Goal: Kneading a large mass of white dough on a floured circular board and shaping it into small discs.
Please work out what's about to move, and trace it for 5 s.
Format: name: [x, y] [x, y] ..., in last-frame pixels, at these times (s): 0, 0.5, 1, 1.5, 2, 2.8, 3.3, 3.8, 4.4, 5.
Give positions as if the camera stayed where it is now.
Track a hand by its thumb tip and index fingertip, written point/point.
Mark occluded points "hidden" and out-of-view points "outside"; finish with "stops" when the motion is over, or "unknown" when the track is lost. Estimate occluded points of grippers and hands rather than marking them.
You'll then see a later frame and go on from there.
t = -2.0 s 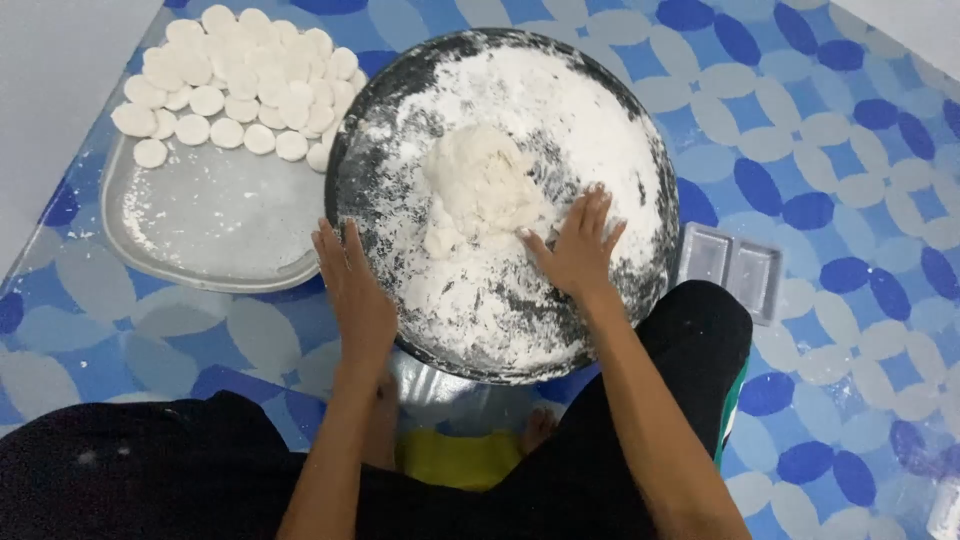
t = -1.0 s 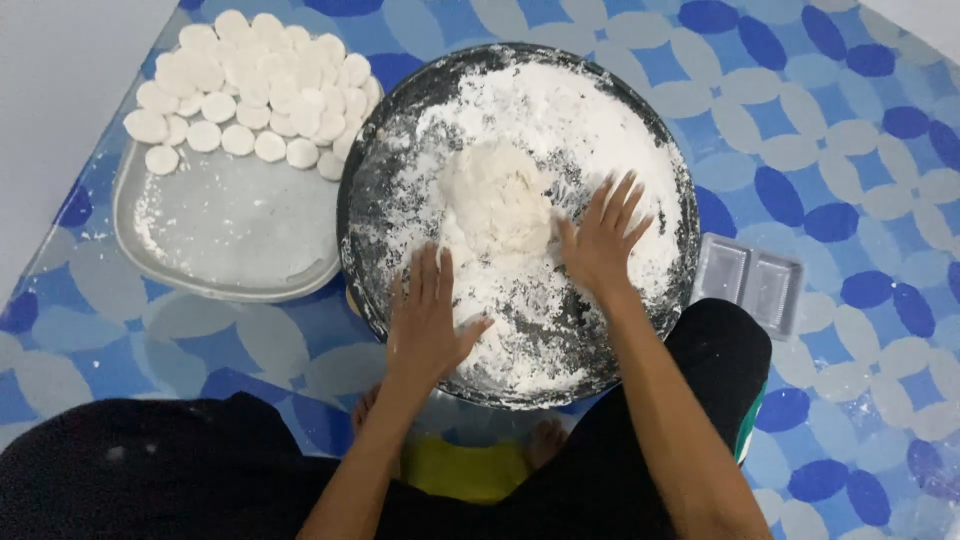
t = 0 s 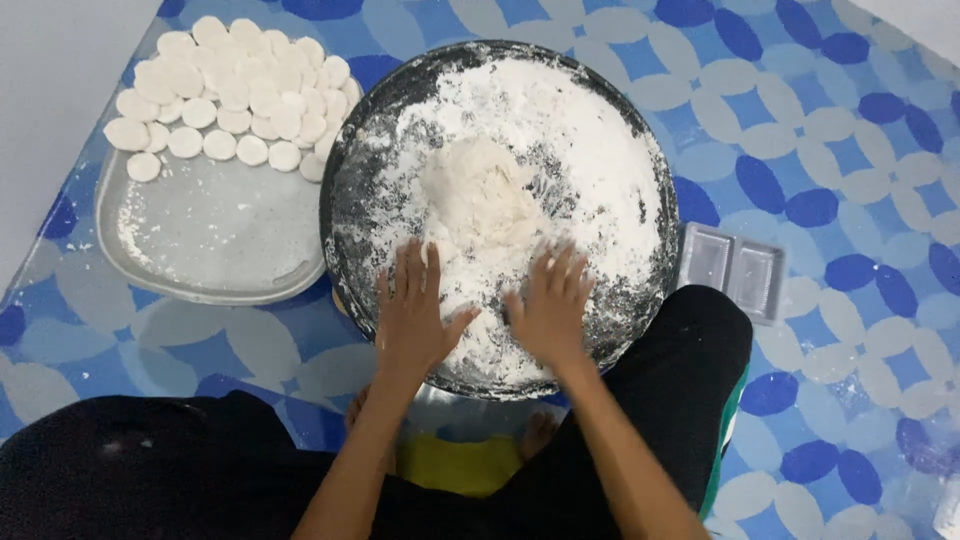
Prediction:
small piece of white dough: hidden hidden [554, 291] [542, 295] [545, 288] [538, 295] [478, 272] hidden hidden [531, 297]
left hand: [477, 309]/[432, 247] [473, 301]/[420, 238] [528, 313]/[545, 266] [523, 301]/[527, 288] [549, 302]/[518, 254] [542, 303]/[539, 281] [495, 279]/[484, 265] [525, 328]/[522, 321] [512, 319]/[510, 274] [518, 280]/[519, 278]
right hand: [508, 285]/[545, 247] [514, 258]/[564, 216] [563, 307]/[583, 271] [555, 304]/[559, 293] [556, 299]/[562, 299] [553, 299]/[555, 299] [574, 281]/[568, 275] [450, 248]/[453, 212] [441, 218]/[443, 211] [539, 306]/[543, 292]

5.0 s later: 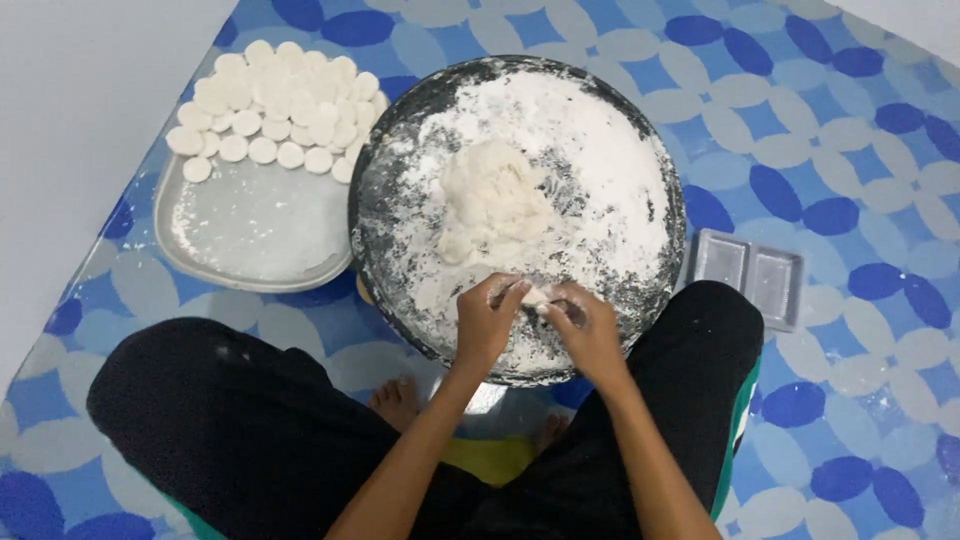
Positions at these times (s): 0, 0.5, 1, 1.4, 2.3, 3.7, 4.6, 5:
small piece of white dough: [535, 299] [548, 289] [505, 284] [475, 281] [550, 299] hidden hidden hidden
left hand: [523, 282]/[524, 282] [537, 314]/[546, 270] [536, 306]/[539, 286] [491, 263]/[474, 262] [577, 299]/[525, 247] [430, 286]/[423, 251] [454, 298]/[441, 253] [457, 302]/[441, 254]
right hand: [543, 307]/[546, 295] [550, 298]/[545, 321] [566, 305]/[551, 311] [545, 300]/[527, 304] [619, 253]/[601, 221] [515, 316]/[540, 283] [502, 297]/[515, 252] [472, 342]/[480, 288]

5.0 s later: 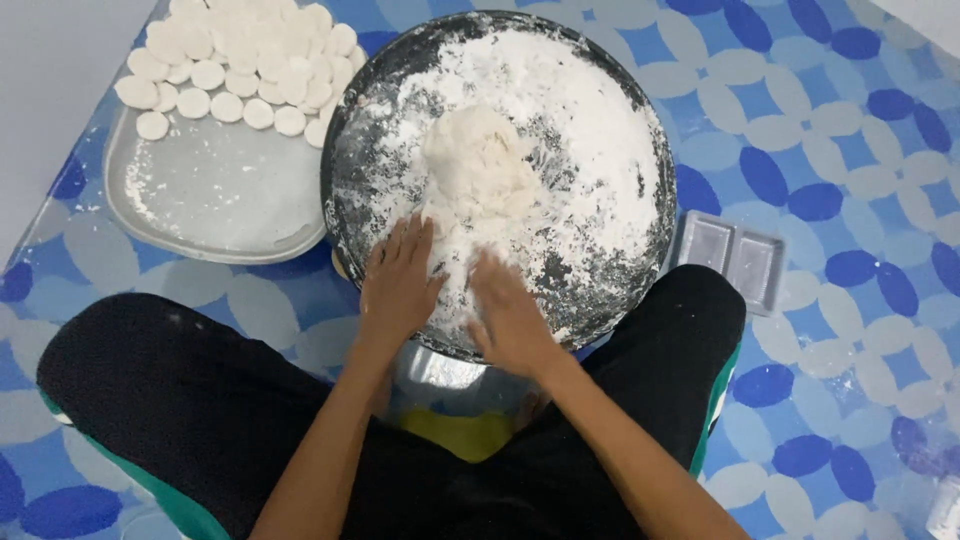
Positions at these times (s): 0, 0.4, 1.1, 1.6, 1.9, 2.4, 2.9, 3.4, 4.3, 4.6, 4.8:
left hand: [445, 274]/[429, 222] [445, 275]/[430, 222] [445, 272]/[431, 218] [445, 273]/[429, 225] [445, 274]/[430, 226] [446, 267]/[432, 227] [443, 263]/[432, 225] [418, 260]/[426, 229] [497, 268]/[493, 286] [496, 255]/[485, 309] [486, 250]/[481, 307]
right hand: [461, 317]/[470, 261] [470, 299]/[510, 246] [504, 252]/[552, 210] [485, 282]/[519, 226] [487, 270]/[522, 221] [484, 288]/[520, 233] [639, 217]/[653, 190] [575, 253]/[567, 227] [524, 292]/[527, 276] [526, 283]/[527, 268] [514, 291]/[510, 276]

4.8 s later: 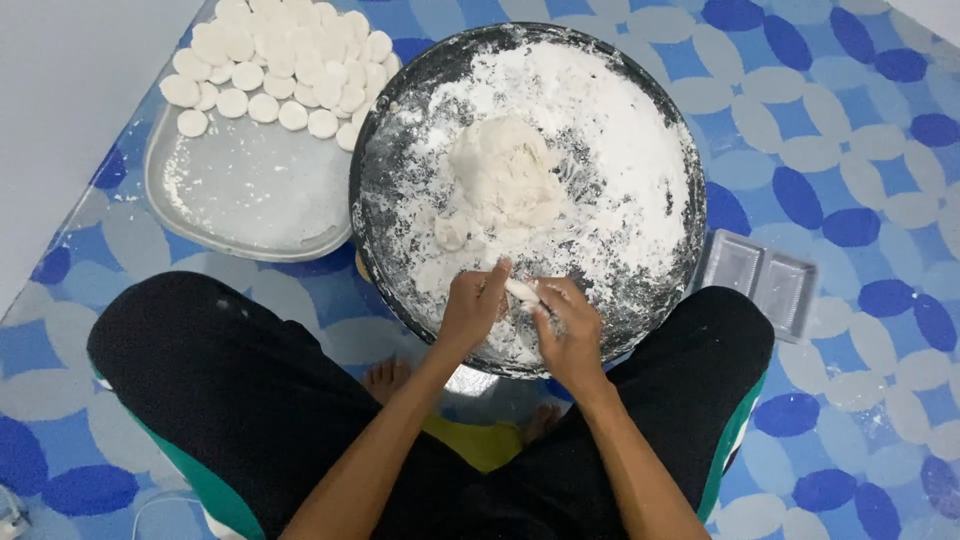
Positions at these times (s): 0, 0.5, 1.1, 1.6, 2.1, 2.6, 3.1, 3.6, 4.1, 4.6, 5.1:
small piece of white dough: [522, 291] [533, 290] [541, 290] [533, 297] [518, 290] [532, 287] [528, 287] [540, 279] [553, 299] [552, 303] [556, 308]
left hand: [504, 258]/[495, 313] [535, 280]/[515, 326] [537, 283]/[540, 277] [528, 285]/[534, 285] [518, 280]/[518, 274] [542, 288]/[520, 267] [530, 277]/[525, 274] [536, 277]/[533, 265] [556, 288]/[551, 278] [551, 288]/[555, 293] [559, 286]/[545, 319]
right hand: [529, 299]/[525, 285] [523, 299]/[538, 289] [532, 293]/[534, 280] [526, 311]/[520, 271] [517, 309]/[511, 279] [530, 299]/[532, 280] [524, 302]/[528, 271] [533, 288]/[540, 277] [534, 297]/[548, 253] [527, 304]/[534, 271] [531, 300]/[547, 254]

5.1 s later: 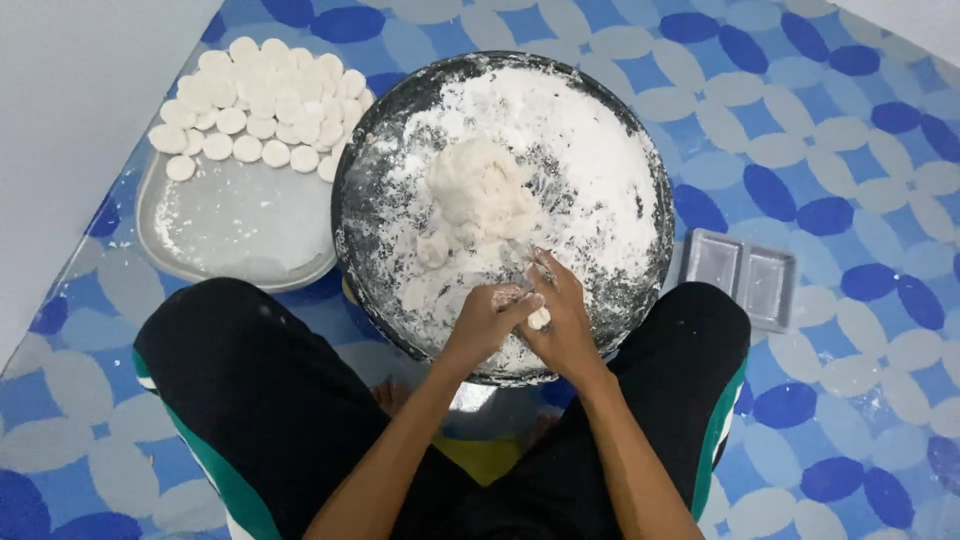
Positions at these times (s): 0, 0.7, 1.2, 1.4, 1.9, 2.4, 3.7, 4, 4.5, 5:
small piece of white dough: [538, 316] [556, 304] [536, 310] [529, 312] [543, 300] [532, 306] [550, 321] [550, 324] [535, 307] [535, 315]
left hand: [539, 294]/[528, 327] [509, 270]/[513, 279] [541, 299]/[538, 287] [534, 291]/[528, 310] [544, 295]/[532, 287] [529, 294]/[523, 316] [551, 322]/[553, 328] [551, 321]/[534, 342] [524, 285]/[527, 304] [541, 321]/[525, 306]
right hand: [515, 310]/[526, 265] [542, 290]/[541, 255] [524, 311]/[538, 249] [506, 325]/[526, 261] [528, 296]/[526, 262] [515, 317]/[555, 239] [524, 315]/[533, 267] [512, 315]/[518, 283] [518, 315]/[522, 279] [510, 326]/[540, 253]

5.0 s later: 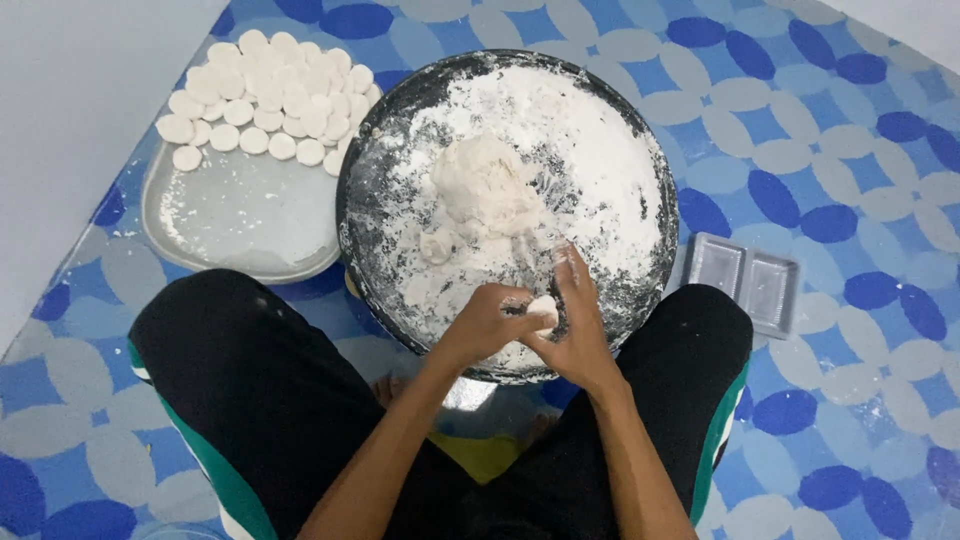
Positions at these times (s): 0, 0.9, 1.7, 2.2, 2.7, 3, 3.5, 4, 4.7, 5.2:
small piece of white dough: [542, 312] [603, 292] [580, 272] hidden hidden hidden hidden hidden hidden hidden
left hand: [548, 318]/[531, 303] [505, 277]/[494, 260] [468, 284]/[464, 266] [477, 290]/[474, 271] [474, 298]/[468, 280] [467, 294]/[464, 278] [466, 295]/[469, 281] [492, 311]/[490, 285] [547, 388]/[560, 364] [524, 409]/[556, 371]
right hand: [516, 322]/[549, 249] [585, 265]/[573, 302] [559, 276]/[581, 246] [522, 311]/[552, 276] [532, 282]/[583, 250] [548, 269]/[606, 239] [499, 324]/[546, 276] [583, 186]/[626, 137] [562, 296]/[598, 240] [576, 185]/[614, 142]

